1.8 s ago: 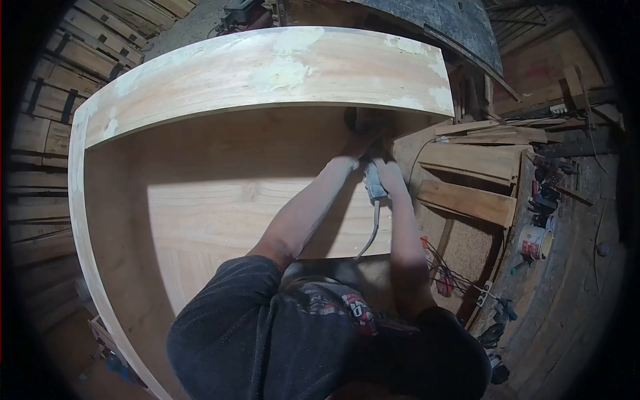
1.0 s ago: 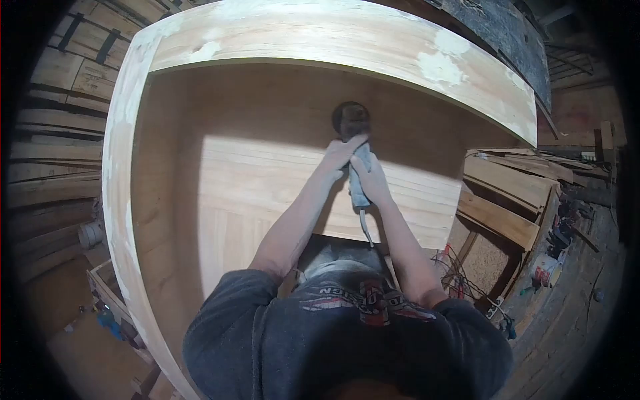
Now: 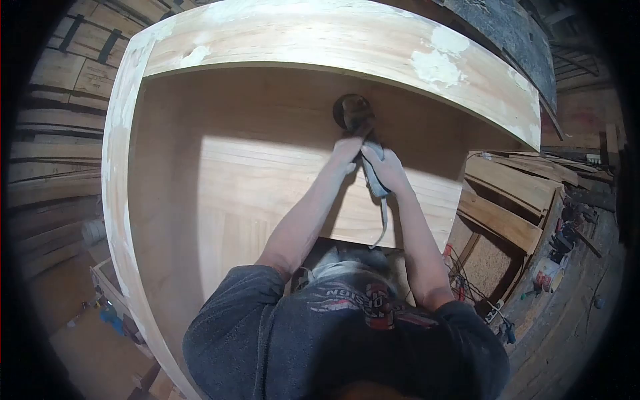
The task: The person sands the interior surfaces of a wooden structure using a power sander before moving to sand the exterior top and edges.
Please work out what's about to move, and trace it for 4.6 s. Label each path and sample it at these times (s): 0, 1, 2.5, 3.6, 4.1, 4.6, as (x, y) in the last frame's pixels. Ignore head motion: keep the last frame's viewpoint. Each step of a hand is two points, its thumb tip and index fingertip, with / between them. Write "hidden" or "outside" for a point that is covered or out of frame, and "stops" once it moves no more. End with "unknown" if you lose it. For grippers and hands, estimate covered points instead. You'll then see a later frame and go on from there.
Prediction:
gray corded angle grinder with sanding disc: (365, 146) (341, 162) (445, 227) (410, 232) (442, 243) (404, 216)
left hand: (371, 120)/(368, 131) (343, 142)/(348, 150) (456, 220)/(454, 223) (418, 227)/(415, 228) (454, 242)/(448, 242) (417, 216)/(412, 216)
right hand: (363, 147)/(369, 167) (335, 171)/(345, 162) (442, 239)/(438, 235) (410, 250)/(412, 242) (437, 258)/(437, 256) (400, 232)/(397, 230)

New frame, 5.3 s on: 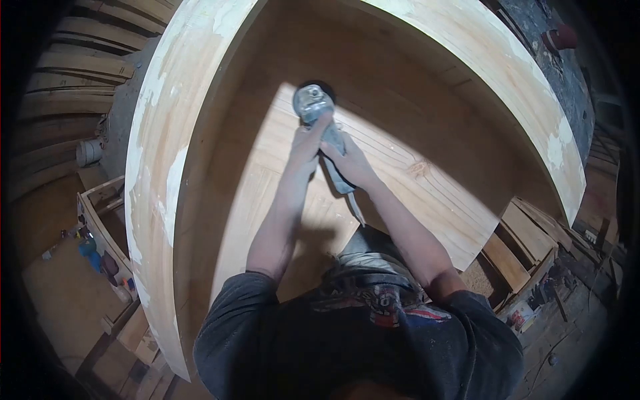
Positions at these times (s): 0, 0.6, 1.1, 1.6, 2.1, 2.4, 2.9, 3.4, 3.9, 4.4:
gray corded angle grinder with sanding disc: (326, 132) (353, 100) (431, 146) (426, 149) (316, 82) (340, 74) (395, 101) (450, 141) (453, 164) (345, 148)
left hand: (328, 117)/(331, 121) (354, 82)/(358, 91) (442, 138)/(438, 145) (440, 145)/(434, 152) (311, 60)/(320, 68) (334, 46)/(338, 51) (404, 92)/(400, 75) (466, 129)/(455, 120) (466, 161)/(456, 165) (352, 142)/(353, 131)
right hand: (322, 144)/(331, 136) (351, 107)/(356, 120) (430, 157)/(426, 163) (428, 159)/(420, 160) (309, 80)/(321, 99) (337, 69)/(330, 88) (395, 106)/(388, 115) (447, 156)/(441, 169) (457, 173)/(448, 172) (346, 163)/(354, 151)

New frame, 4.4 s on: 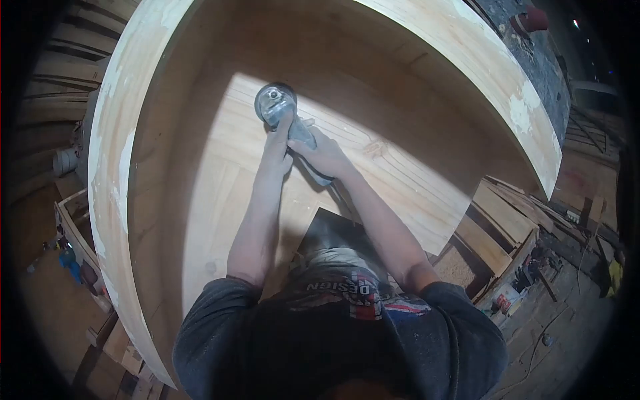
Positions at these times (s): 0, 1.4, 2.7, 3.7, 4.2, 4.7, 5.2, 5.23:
gray corded angle grinder with sanding disc: (293, 128) (330, 128) (295, 49) (408, 115) (446, 148) (471, 173) (376, 116) (374, 116)
left hand: (296, 120)/(300, 111) (335, 111)/(339, 118) (294, 24)/(300, 25) (415, 93)/(406, 92) (457, 132)/(451, 125) (483, 166)/(483, 157) (389, 107)/(386, 97) (387, 104)/(385, 98)
right hand: (294, 143)/(306, 133) (330, 142)/(334, 132) (292, 46)/(296, 45) (413, 118)/(412, 117) (444, 164)/(439, 164) (473, 178)/(459, 183) (378, 123)/(378, 138) (378, 124)/(379, 139)

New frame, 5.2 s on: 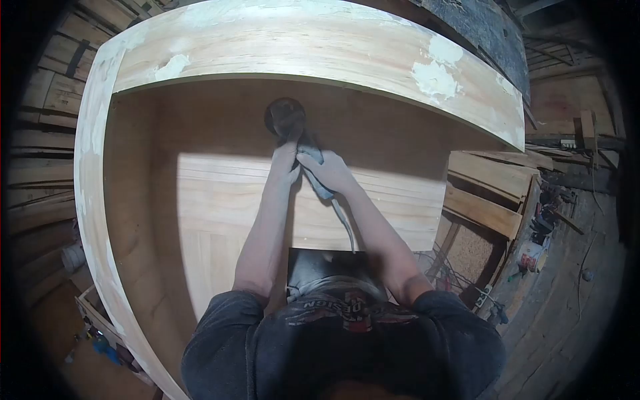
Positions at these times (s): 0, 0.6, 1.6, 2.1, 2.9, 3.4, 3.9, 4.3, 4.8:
gray corded angle grinder with sanding disc: (301, 148) (395, 156) (356, 174) (427, 185) (463, 193) (467, 188) (465, 225) (471, 241) (461, 261)
left hand: (307, 133)/(307, 126) (401, 138)/(398, 143) (357, 157)/(360, 160) (436, 172)/(433, 177) (465, 181)/(461, 183) (470, 178)/(467, 180) (478, 228)/(469, 225) (478, 254)/(464, 241) (376, 326)/(378, 311)
right hand: (305, 155)/(316, 167) (395, 165)/(398, 177) (353, 186)/(355, 175) (427, 195)/(424, 192) (466, 205)/(462, 193) (471, 200)/(467, 187) (456, 244)/(460, 232) (458, 250)/(462, 240) (459, 269)/(455, 256)

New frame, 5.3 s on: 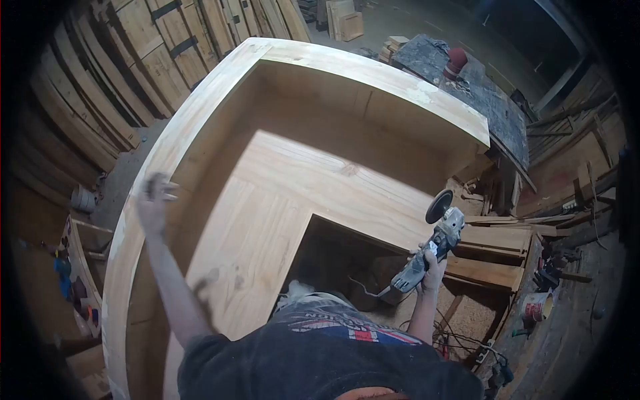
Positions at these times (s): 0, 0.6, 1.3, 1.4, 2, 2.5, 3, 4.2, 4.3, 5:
gray corded angle grinder with sanding disc: (434, 250) (458, 285) (437, 291) (430, 296) (438, 364) (425, 266) (331, 220) (285, 205) (279, 205) (246, 189)
left hand: (160, 178)/(163, 173) (120, 227)/(110, 227) (118, 229)/(109, 230) (117, 234)/(109, 232) (116, 241)/(111, 230) (118, 239)/(113, 229) (115, 241)/(113, 232) (289, 200)/(294, 208) (285, 201)/(287, 206) (251, 179)/(253, 185)
right hand: (427, 251)/(424, 245) (447, 286)/(453, 279) (423, 296)/(436, 285) (412, 300)/(432, 284) (404, 365)/(457, 356) (403, 296)/(444, 264) (321, 230)/(335, 213) (278, 214)/(292, 208) (272, 214)/(285, 206) (242, 200)/(256, 189)

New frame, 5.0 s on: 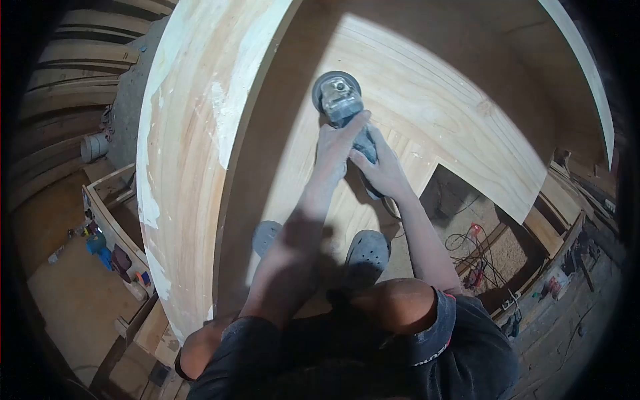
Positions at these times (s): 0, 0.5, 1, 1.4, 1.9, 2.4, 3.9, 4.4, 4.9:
gray corded angle grinder with sanding disc: (352, 128) (425, 164) (411, 157) (367, 134) (451, 180) (443, 187) (443, 193) (475, 219) (539, 92)
left hand: (364, 115)/(362, 119) (441, 162)/(432, 164) (430, 161)/(419, 158) (377, 120)/(374, 121) (472, 182)/(458, 177) (461, 192)/(450, 185) (458, 195)/(450, 191) (488, 229)/(473, 221) (591, 126)/(537, 95)
right hand: (350, 153)/(365, 124) (419, 192)/(432, 167) (403, 184)/(418, 163) (364, 158)/(378, 132) (443, 202)/(457, 183) (437, 209)/(448, 192) (434, 216)/(448, 196) (464, 238)/(475, 227) (528, 158)/(541, 95)

